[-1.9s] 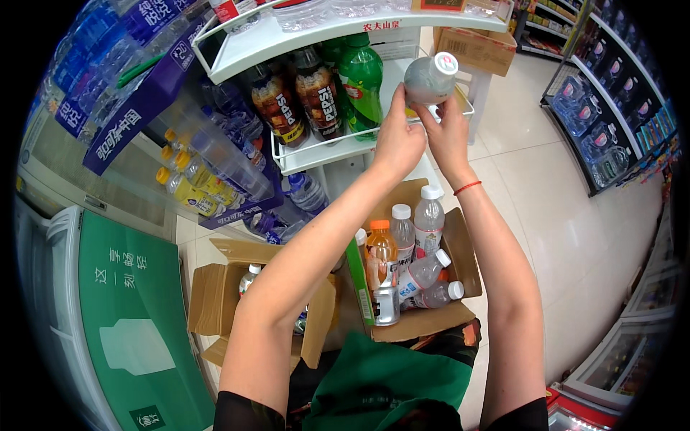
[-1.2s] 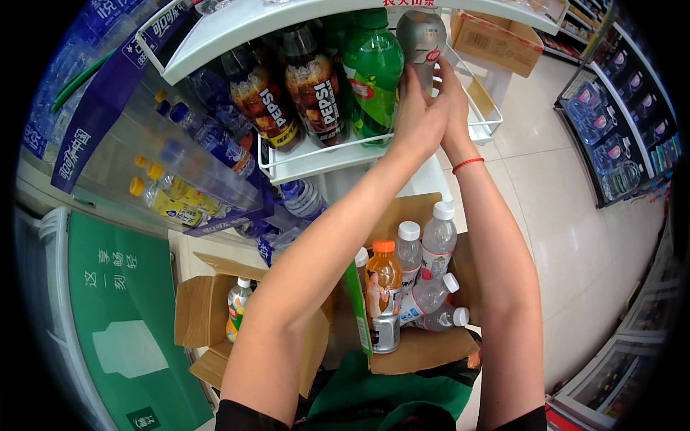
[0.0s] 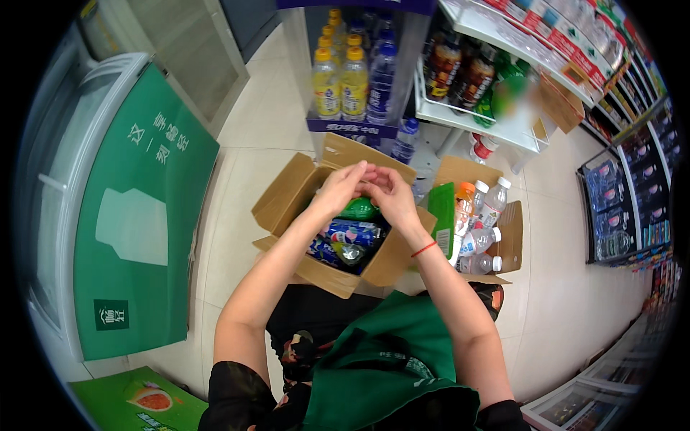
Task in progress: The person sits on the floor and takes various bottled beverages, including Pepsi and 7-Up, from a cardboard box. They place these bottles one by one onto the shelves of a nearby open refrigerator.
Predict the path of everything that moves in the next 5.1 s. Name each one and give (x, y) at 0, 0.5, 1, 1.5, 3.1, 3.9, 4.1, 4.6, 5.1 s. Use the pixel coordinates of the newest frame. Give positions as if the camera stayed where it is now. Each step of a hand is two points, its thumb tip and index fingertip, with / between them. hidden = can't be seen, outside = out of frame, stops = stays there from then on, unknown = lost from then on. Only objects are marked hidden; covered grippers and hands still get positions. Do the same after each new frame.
clear 7-Up bottle with white cap and orange-slice label: (328, 199) (327, 200) (331, 202) (382, 199) (533, 96) (522, 86) (519, 85) (526, 90) (526, 90)
left hand: (366, 163)/(376, 170) (324, 221)/(319, 200) (323, 234)/(315, 208) (359, 224)/(359, 199) (519, 123)/(513, 94) (511, 124)/(498, 99) (516, 121)/(502, 101) (514, 143)/(510, 115) (426, 176)/(439, 154)
right hand: (369, 185)/(374, 171) (335, 214)/(338, 217) (324, 207)/(328, 215) (367, 215)/(382, 205) (520, 110)/(532, 106) (505, 104)/(512, 98) (503, 99)/(509, 92) (516, 117)/(523, 111) (437, 163)/(433, 152)

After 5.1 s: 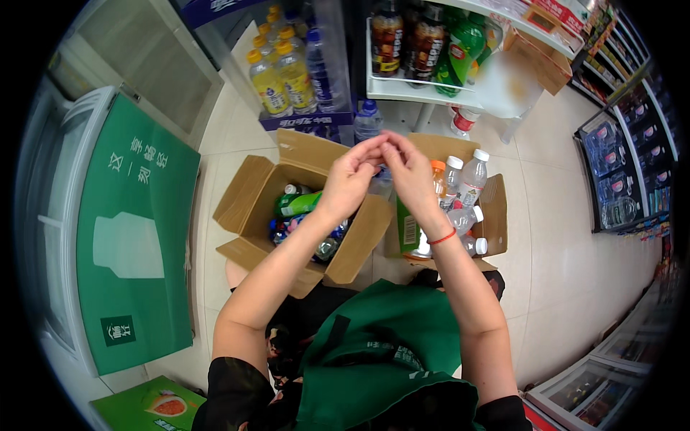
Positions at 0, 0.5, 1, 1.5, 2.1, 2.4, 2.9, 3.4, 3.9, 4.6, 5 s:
green 7-Up bottle: (305, 203) (305, 203) (311, 203) (318, 207) (302, 210) (329, 192) (455, 132) (455, 106) (433, 93) (445, 108) (449, 165)
left hand: (373, 162)/(386, 136) (301, 193)/(306, 181) (301, 218)/(305, 198) (300, 225)/(303, 195) (286, 229)/(296, 196) (305, 213)/(314, 171) (429, 170)/(424, 118) (446, 135)/(436, 93) (445, 127)/(440, 103) (445, 139)/(444, 117) (431, 173)/(448, 143)
right hand: (384, 145)/(382, 134) (308, 194)/(316, 184) (316, 207)/(316, 194) (320, 216)/(323, 196) (310, 227)/(321, 199) (349, 214)/(356, 169) (457, 126)/(457, 112) (453, 83)/(469, 71) (446, 79)/(465, 69) (465, 71)/(470, 65) (471, 145)/(451, 142)

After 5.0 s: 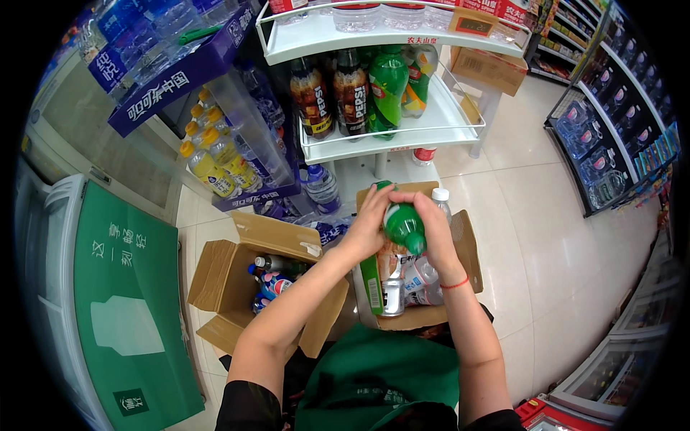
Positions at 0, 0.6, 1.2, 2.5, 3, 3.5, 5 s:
green 7-Up bottle: (400, 221) (420, 261) stops
left hand: (388, 228)/(398, 193) (408, 272)/(426, 254) (395, 134)/(370, 111) (414, 92)/(380, 82) (417, 105)/(387, 87) (414, 106)/(384, 89) (408, 128)/(368, 110)
right hand: (416, 199)/(396, 199) (416, 277)/(429, 245) (405, 142)/(420, 121) (384, 107)/(388, 93) (381, 114)/(397, 90) (383, 112)/(399, 91) (374, 120)/(396, 105)

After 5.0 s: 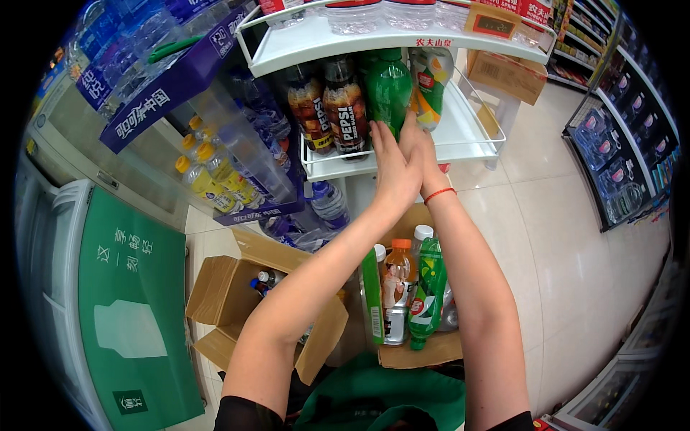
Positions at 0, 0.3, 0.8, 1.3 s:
left hand: (417, 143)/(374, 122) (413, 149)/(376, 130) (403, 209)/(399, 188) (422, 296)/(423, 285)
right hand: (381, 133)/(406, 116) (378, 136)/(404, 113) (410, 201)/(414, 176) (424, 289)/(451, 262)

